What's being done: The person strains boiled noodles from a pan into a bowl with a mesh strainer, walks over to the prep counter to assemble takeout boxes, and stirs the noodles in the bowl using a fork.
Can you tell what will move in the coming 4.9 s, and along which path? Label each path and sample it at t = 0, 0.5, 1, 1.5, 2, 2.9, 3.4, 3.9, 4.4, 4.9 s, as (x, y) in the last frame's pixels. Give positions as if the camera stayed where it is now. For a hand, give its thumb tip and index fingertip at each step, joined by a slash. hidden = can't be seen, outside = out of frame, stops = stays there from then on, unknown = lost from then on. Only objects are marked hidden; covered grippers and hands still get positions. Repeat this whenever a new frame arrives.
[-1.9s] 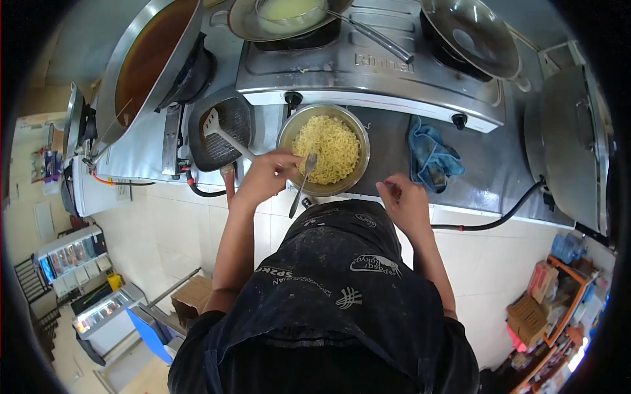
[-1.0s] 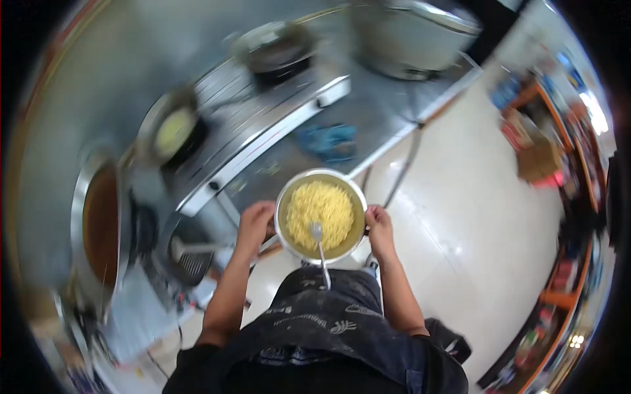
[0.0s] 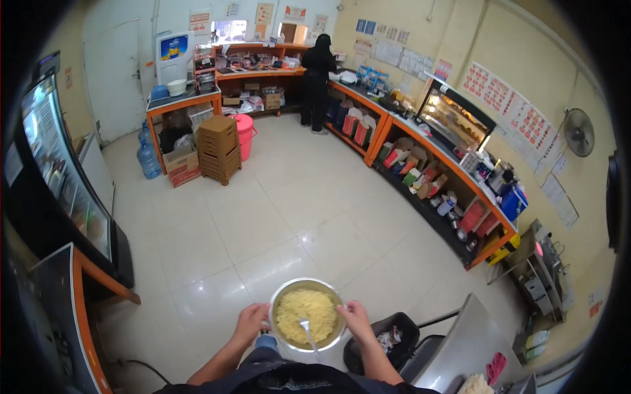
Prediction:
steel bowl of noodles: (308, 315) (357, 223) (362, 157) (376, 135) (371, 110) (368, 98) stops
left hand: (268, 305)/(272, 311) (336, 209)/(333, 219) (345, 152)/(344, 159) (363, 125)/(362, 131) (359, 107)/(359, 111) (359, 96)/(359, 99) (360, 94)/(359, 97) (353, 114)/(350, 115) (382, 132)/(383, 134) (401, 168)/(401, 169)
right hand: (339, 305)/(342, 305) (382, 225)/(382, 228) (377, 157)/(378, 160) (388, 138)/(389, 141) (379, 111)/(381, 114) (374, 99)/(375, 101) (381, 117)/(383, 118) (397, 162)/(396, 165) (413, 178)/(414, 181) (421, 191)/(422, 194)

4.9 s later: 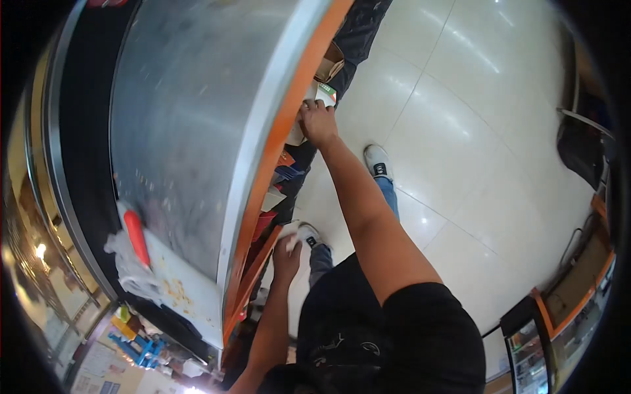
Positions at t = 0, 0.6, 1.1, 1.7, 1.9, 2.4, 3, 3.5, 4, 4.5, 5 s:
yellow and white takeout box: hidden (276, 115) (280, 119) (358, 239) (318, 320) (303, 389) outside (196, 382) (195, 360) outside outside
yellow and white takeout box: hidden (261, 128) (263, 136) hidden hidden hidden (220, 393) (189, 371) (199, 363) (180, 393) outside
left hand: (300, 241)/(294, 234) (279, 121)/(276, 121) (283, 128)/(279, 125) (334, 289)/(334, 290) (321, 356)/(322, 352) outside outside (199, 393)/(198, 392) (202, 374)/(202, 370) outside outside
right hand: (305, 122)/(305, 109) (311, 133)/(305, 127) (299, 126)/(300, 120) (399, 179)/(403, 173) (403, 198)/(407, 189) (309, 390)/(300, 379) outside (189, 382)/(172, 379) (194, 374)/(194, 368) outside outside

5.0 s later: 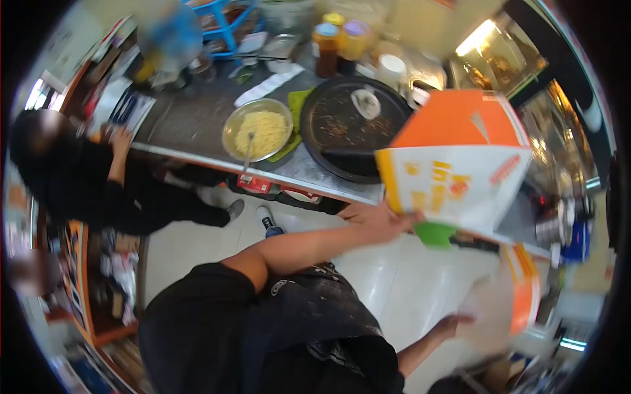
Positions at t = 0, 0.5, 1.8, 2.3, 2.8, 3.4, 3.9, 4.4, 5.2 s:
metal fork: (248, 153) (248, 153) hidden hidden (256, 134) hidden hidden (173, 116) (264, 137)
yellow and white takeout box: (456, 172) (428, 141) (192, 109) (168, 115) stops
yellow and white takeout box: (503, 300) (516, 233) (220, 124) (196, 114) stops
left hand: (418, 215)/(422, 201) (385, 218)/(388, 200) (174, 108)/(155, 102) (227, 169)/(203, 172) (241, 198)/(228, 195) (208, 154)/(195, 147) (145, 133)/(131, 132) (123, 185)/(114, 177) (104, 118)/(97, 112)
right hand: (470, 316)/(477, 318) (483, 262)/(493, 264) (226, 101)/(241, 107) (237, 127)/(259, 144) (263, 136)/(266, 138) (239, 123)/(244, 116) (123, 88)/(124, 103) (144, 145)/(147, 150) (258, 129)/(259, 135)

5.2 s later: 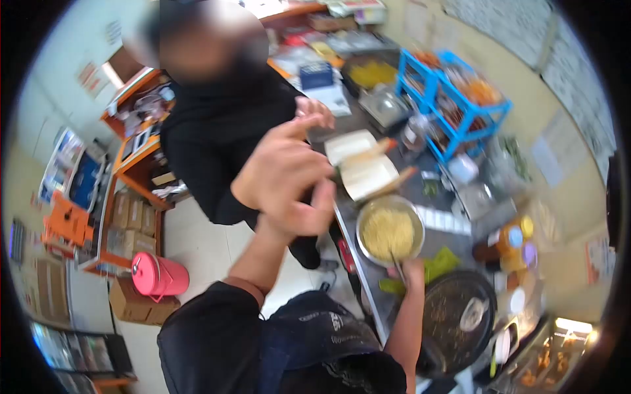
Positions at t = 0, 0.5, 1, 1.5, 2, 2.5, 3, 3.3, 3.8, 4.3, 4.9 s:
metal fork: (397, 264) (386, 289) (391, 278) (390, 282) (390, 290) (390, 290) (390, 290) (390, 290) (390, 290) (390, 290) (391, 278)
left hand: (322, 178)/(322, 167) (267, 144)/(196, 87) (191, 187)/(188, 181) (317, 276)/(320, 266) (119, 358)/(96, 336) (55, 127)/(57, 129) (105, 120)/(92, 126) (107, 144)/(117, 150) (157, 243)/(110, 249) (296, 223)/(279, 213) (340, 225)/(338, 223)
right hand: (400, 254)/(396, 256) (393, 288)/(389, 291) (396, 285)/(400, 285) (391, 289)/(398, 289) (464, 344)/(497, 293) (118, 51)/(103, 50) (166, 57)/(144, 37) (243, 66)/(224, 58) (511, 338)/(527, 314) (403, 346)/(412, 335) (392, 292)/(394, 290)

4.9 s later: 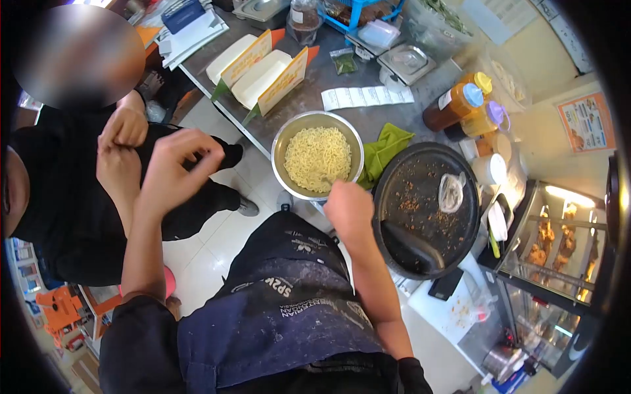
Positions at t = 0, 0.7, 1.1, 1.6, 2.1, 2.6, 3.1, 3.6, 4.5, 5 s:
steel bowl of noodles: (317, 156) (317, 156) (319, 161) (320, 172) stops
metal fork: (330, 183) (346, 173) (322, 177) (341, 190) (334, 186) (327, 181) (359, 236) (345, 164) (340, 179) (340, 185)
left hand: (218, 152)/(216, 151) (260, 134)/(263, 135) (276, 167)/(278, 150) (283, 186)/(278, 160) (287, 184)/(286, 156) (286, 182)/(284, 159) (288, 179)/(284, 159) (289, 183)/(288, 162) (290, 185)/(288, 162) (285, 191)/(284, 165)
right hand: (340, 199)/(342, 196) (358, 169)/(362, 170) (334, 188)/(339, 185) (347, 186)/(354, 189) (344, 193)/(346, 191) (345, 201)/(346, 198) (370, 255)/(374, 258) (359, 167)/(365, 165) (347, 192)/(353, 190) (342, 187)/(350, 191)

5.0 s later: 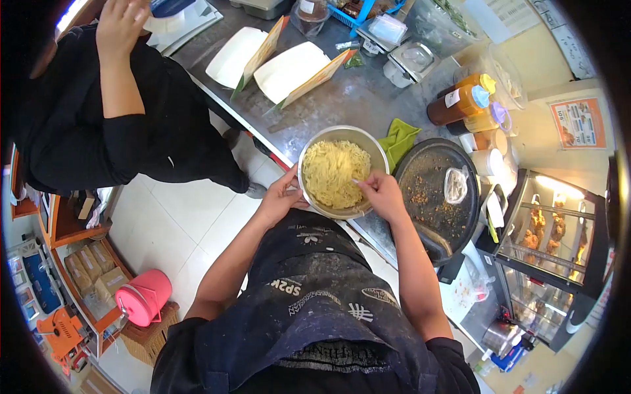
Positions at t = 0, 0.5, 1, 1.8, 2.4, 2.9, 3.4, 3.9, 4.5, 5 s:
metal fork: (359, 183) (392, 185) (363, 220) (362, 160) (366, 170) (370, 180) (371, 208) (377, 202) (377, 198) (369, 179)
left hand: (302, 192)/(298, 164) (303, 190)/(302, 168) (304, 188)/(305, 172) (305, 182)/(308, 165) (304, 184)/(304, 164) (304, 185)/(303, 166) (302, 189)/(299, 165) (244, 193)/(247, 186) (233, 234)/(231, 225) (308, 188)/(305, 178)
right hand: (360, 186)/(368, 188) (404, 194)/(417, 200) (371, 239)/(371, 230) (370, 165)/(372, 164) (369, 203)/(371, 197) (385, 200)/(387, 194) (377, 228)/(377, 217) (383, 215)/(385, 214) (389, 207)/(391, 206) (366, 184)/(371, 181)

